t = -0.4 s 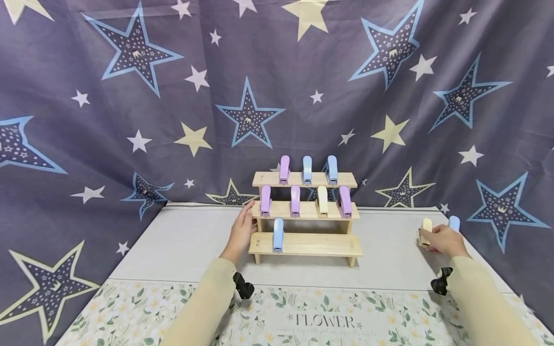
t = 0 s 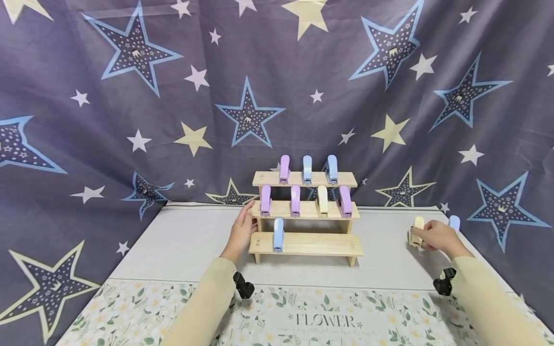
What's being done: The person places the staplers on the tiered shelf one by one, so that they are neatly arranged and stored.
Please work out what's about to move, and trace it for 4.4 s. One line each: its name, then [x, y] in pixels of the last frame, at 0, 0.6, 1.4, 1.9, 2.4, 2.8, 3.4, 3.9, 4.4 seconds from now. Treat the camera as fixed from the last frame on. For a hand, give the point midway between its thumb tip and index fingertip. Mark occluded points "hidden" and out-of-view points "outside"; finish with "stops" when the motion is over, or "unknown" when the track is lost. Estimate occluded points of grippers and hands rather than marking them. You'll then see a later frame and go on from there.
pale yellow stapler: [417, 232] [395, 226] [345, 239] [321, 237] [311, 235] stops
right hand: [410, 232] [387, 228] [340, 240] [317, 238] [306, 236] [304, 236] [304, 236] [315, 236] [345, 235]

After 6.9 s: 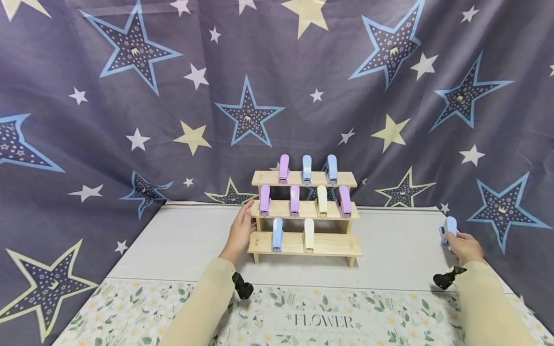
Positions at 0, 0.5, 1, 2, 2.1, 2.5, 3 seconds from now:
light blue stapler: hidden [443, 234] [430, 236] [362, 235] [356, 236] [339, 236] [336, 236]

